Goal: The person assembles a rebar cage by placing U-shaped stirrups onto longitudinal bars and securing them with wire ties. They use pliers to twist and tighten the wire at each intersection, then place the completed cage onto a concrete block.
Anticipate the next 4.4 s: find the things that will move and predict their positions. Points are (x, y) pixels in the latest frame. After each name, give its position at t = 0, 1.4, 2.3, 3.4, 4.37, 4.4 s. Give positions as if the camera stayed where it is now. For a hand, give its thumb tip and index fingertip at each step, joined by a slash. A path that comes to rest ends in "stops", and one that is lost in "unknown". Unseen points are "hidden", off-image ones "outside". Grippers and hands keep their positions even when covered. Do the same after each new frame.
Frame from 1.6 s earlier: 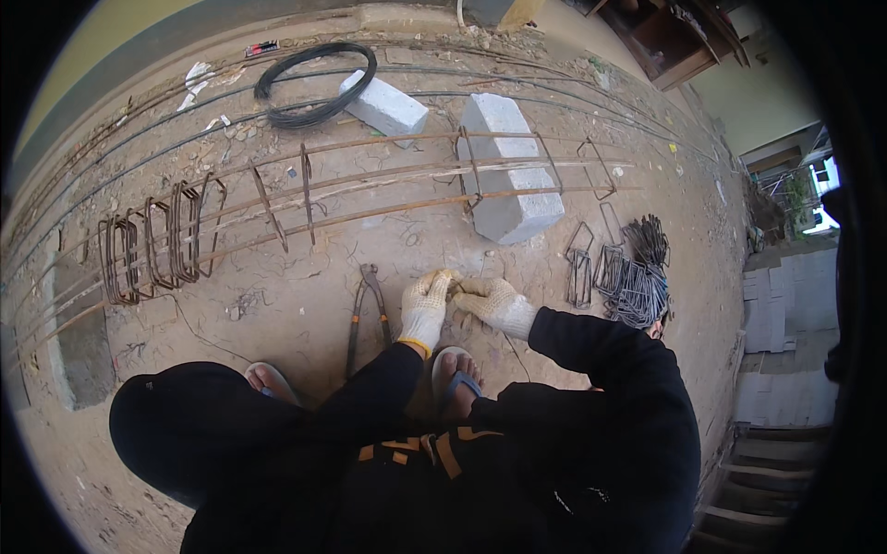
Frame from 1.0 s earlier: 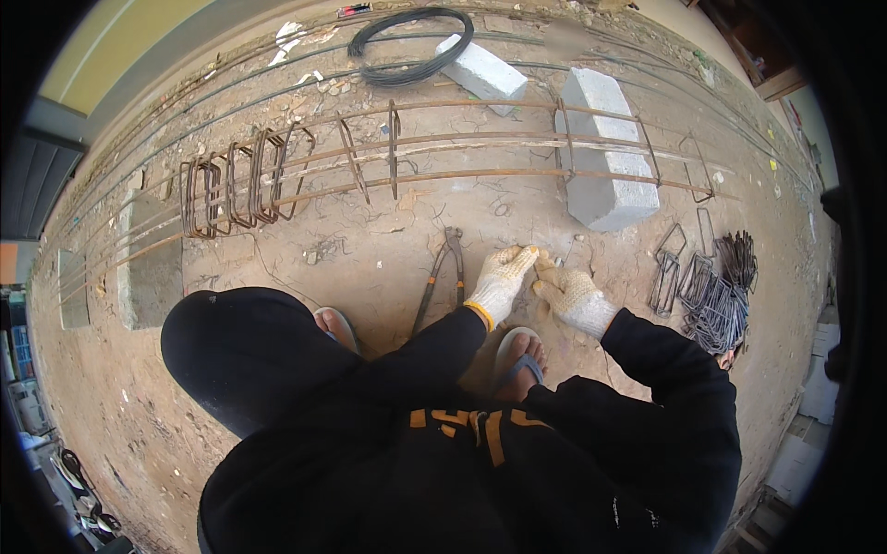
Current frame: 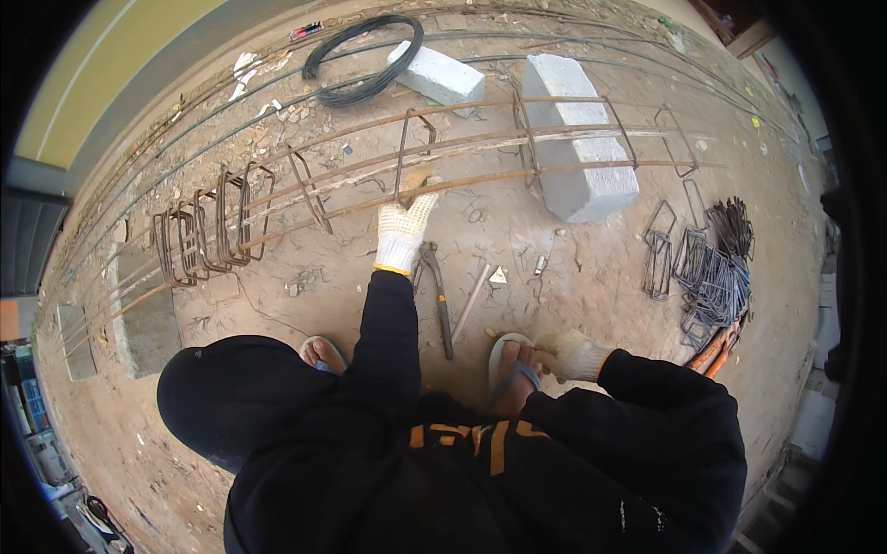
rectangular steel stirrup: (413, 155) (387, 159) (400, 157) (379, 165) (410, 150) (411, 149)
thin pale measuring stick: (470, 303) (442, 219) (451, 188) (498, 261) stops
length of thin tie wire: hidden hidden hidden (476, 287) (400, 235) (402, 233)
left hand: (421, 196)/(425, 193) (420, 188)/(414, 182) (420, 190)/(413, 186) (405, 307)/(387, 302) (403, 241)/(393, 225) (404, 239)/(394, 222)
right hand: (539, 364)/(538, 358) (492, 224)/(461, 190) (484, 187)/(480, 176) (500, 318)/(498, 312) (415, 189)/(407, 170) (415, 190)/(408, 171)

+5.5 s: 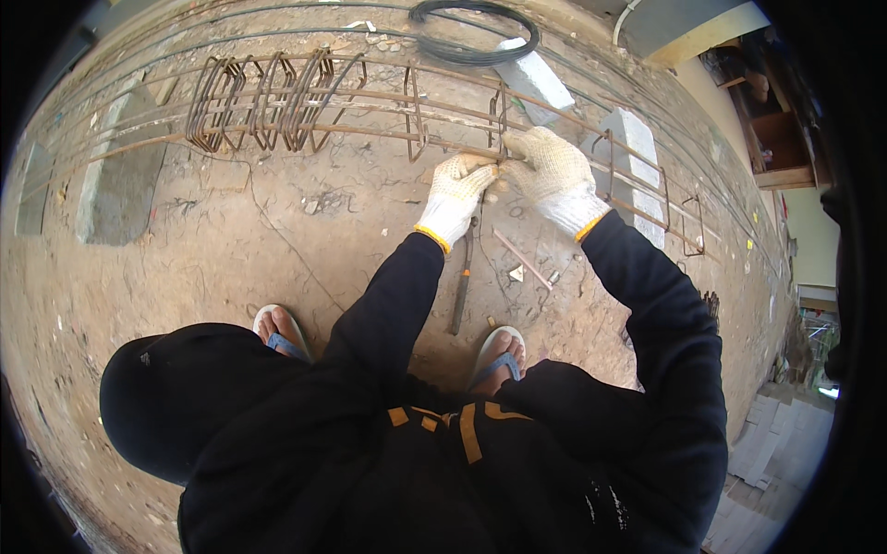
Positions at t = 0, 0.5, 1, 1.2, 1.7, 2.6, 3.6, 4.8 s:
right hand: (507, 170)/(507, 139) (492, 128)/(501, 125) (495, 125)/(511, 119) (495, 126)/(504, 126) (500, 126)/(501, 131) (529, 208)/(513, 191) (527, 209)/(504, 192) (536, 162)/(534, 148)

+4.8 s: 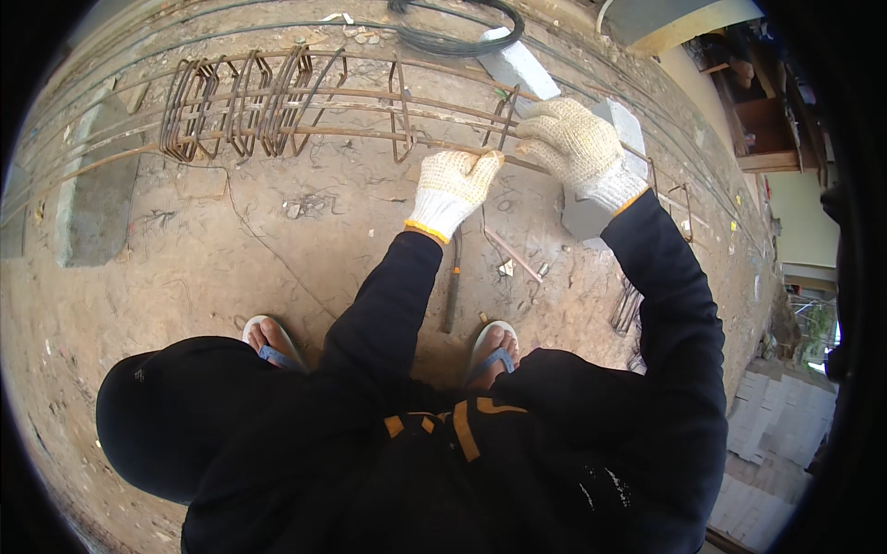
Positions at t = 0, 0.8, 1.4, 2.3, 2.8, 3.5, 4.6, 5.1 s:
black pliers with orange bands: (455, 262) (455, 262) (455, 262) (455, 262) (455, 262) (455, 262) (455, 262) (487, 249)
length of thin tie wire: (484, 212) (486, 212) (488, 215) (469, 227) (509, 264) (527, 158) (439, 198) (439, 198)
left hand: (497, 163)/(485, 165) (492, 157)/(485, 176) (491, 158)/(485, 171) (487, 179)/(492, 180) (495, 172)/(512, 172) (480, 169)/(495, 170) (386, 202)/(382, 204) (489, 251)/(491, 237)
right hand: (527, 157)/(524, 143) (524, 142)/(518, 129) (495, 184)/(500, 178) (508, 191)/(504, 176) (503, 189)/(503, 173) (551, 164)/(556, 162) (459, 289)/(485, 287) (533, 300)/(546, 308)

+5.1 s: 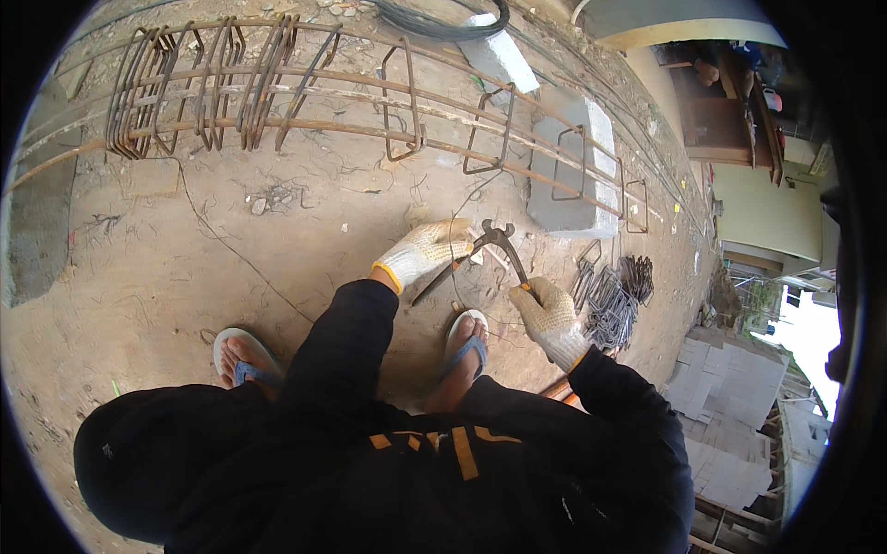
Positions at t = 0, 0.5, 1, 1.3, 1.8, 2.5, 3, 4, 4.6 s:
black pliers with orange bands: (485, 255) (540, 248) (535, 248) (501, 223) (504, 223) (504, 209) (497, 215) (474, 195) (438, 215)
length of thin tie wire: (455, 222) (455, 222) (455, 222) (455, 222) (455, 222) (455, 222) (482, 221) hidden hidden
left hand: (465, 245)/(463, 228) (438, 235)/(470, 266) (457, 282)/(463, 236) (479, 239)/(505, 236) (511, 245)/(527, 241) (543, 246)/(560, 246) (515, 227)/(505, 220) (492, 185)/(501, 172) (493, 183)/(509, 171)
right hand: (510, 292)/(520, 298) (525, 284)/(525, 295) (533, 294)/(544, 295) (546, 274)/(561, 278) (551, 253)/(567, 250) (569, 251)/(573, 240) (553, 271)/(541, 245) (577, 245)/(569, 269) (533, 277)/(519, 280)

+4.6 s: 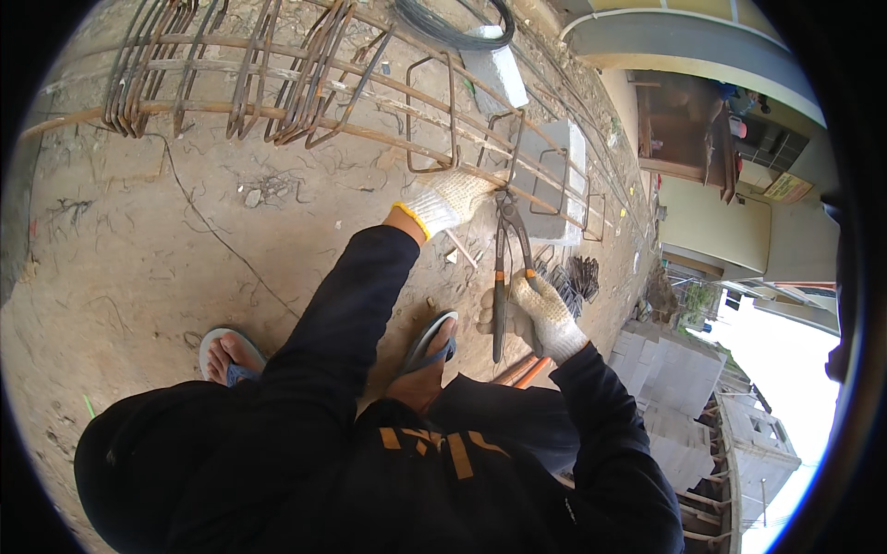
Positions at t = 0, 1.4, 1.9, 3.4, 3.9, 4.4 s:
black pliers with orange bands: (513, 258) (518, 253) (542, 252) (558, 265) (505, 279) (379, 243)
left hand: (483, 193)/(497, 183) (480, 191)/(471, 161) (542, 203)/(549, 207) (554, 203)/(554, 207) (506, 223)/(504, 228) (382, 182)/(330, 154)
right hand: (520, 285)/(505, 285) (506, 290)/(501, 285) (530, 309)/(551, 286) (536, 334)/(598, 275) (497, 317)/(497, 342) (419, 277)/(420, 272)

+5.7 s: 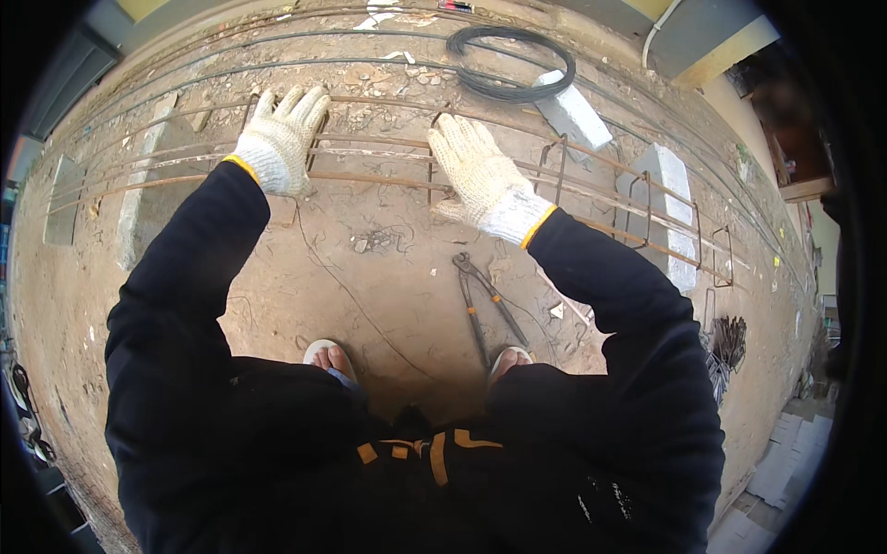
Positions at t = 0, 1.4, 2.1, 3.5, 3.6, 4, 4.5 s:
rectangular steel stirrup: (438, 159) (427, 154) (408, 143) (408, 149) (408, 149) (408, 149) (408, 168)
thin pale measuring stick: (572, 307) (496, 157) (451, 189) (359, 336) stops
length of thin tie wire: hidden hidden hidden (435, 254) (418, 248) (365, 242) (386, 236)
bunch of rusty steel stirrups: (284, 138) (263, 145) stops
left hand: (302, 179)/(322, 97) (426, 200)/(443, 116) (403, 185)/(429, 110) (449, 275)/(462, 274) (432, 275)/(445, 268) (373, 237)/(377, 244) (390, 200)/(393, 210)
right hand: (438, 209)/(427, 132) (499, 166)/(511, 159) (490, 197)/(489, 181) (490, 356)/(496, 368) (465, 359)/(470, 365) (454, 177)/(455, 163) (396, 160)/(397, 144)

